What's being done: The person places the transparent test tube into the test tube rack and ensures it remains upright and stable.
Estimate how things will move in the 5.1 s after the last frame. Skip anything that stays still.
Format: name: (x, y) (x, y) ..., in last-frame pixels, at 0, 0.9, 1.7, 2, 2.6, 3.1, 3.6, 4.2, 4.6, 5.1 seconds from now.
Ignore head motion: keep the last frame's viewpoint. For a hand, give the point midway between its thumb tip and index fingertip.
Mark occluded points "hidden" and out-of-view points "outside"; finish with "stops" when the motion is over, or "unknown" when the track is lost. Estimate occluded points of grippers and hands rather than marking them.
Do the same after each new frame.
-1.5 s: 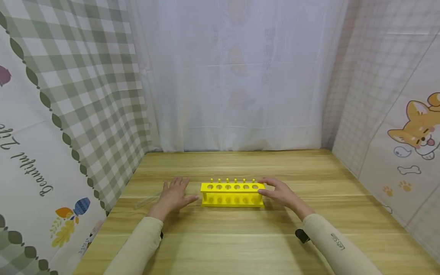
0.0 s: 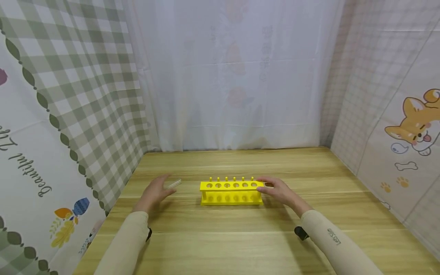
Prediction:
transparent test tube: (161, 193) (161, 193) (161, 192) (162, 192) (164, 189) (168, 181) (175, 175) (182, 166) (187, 162) (194, 160)
left hand: (176, 182) (171, 185) (170, 188) (169, 191) (171, 187) (176, 178) (180, 171) (186, 163) (190, 158) (196, 153)

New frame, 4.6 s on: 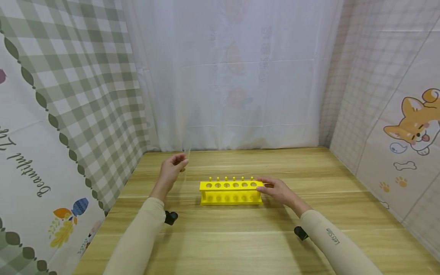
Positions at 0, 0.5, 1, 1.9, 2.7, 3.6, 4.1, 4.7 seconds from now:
transparent test tube: (187, 161) (193, 160) (199, 159) (206, 162) (208, 170) (207, 176) stops
left hand: (190, 158) (196, 153) (202, 153) (210, 159) (211, 165) (211, 171) (212, 175) (212, 176)

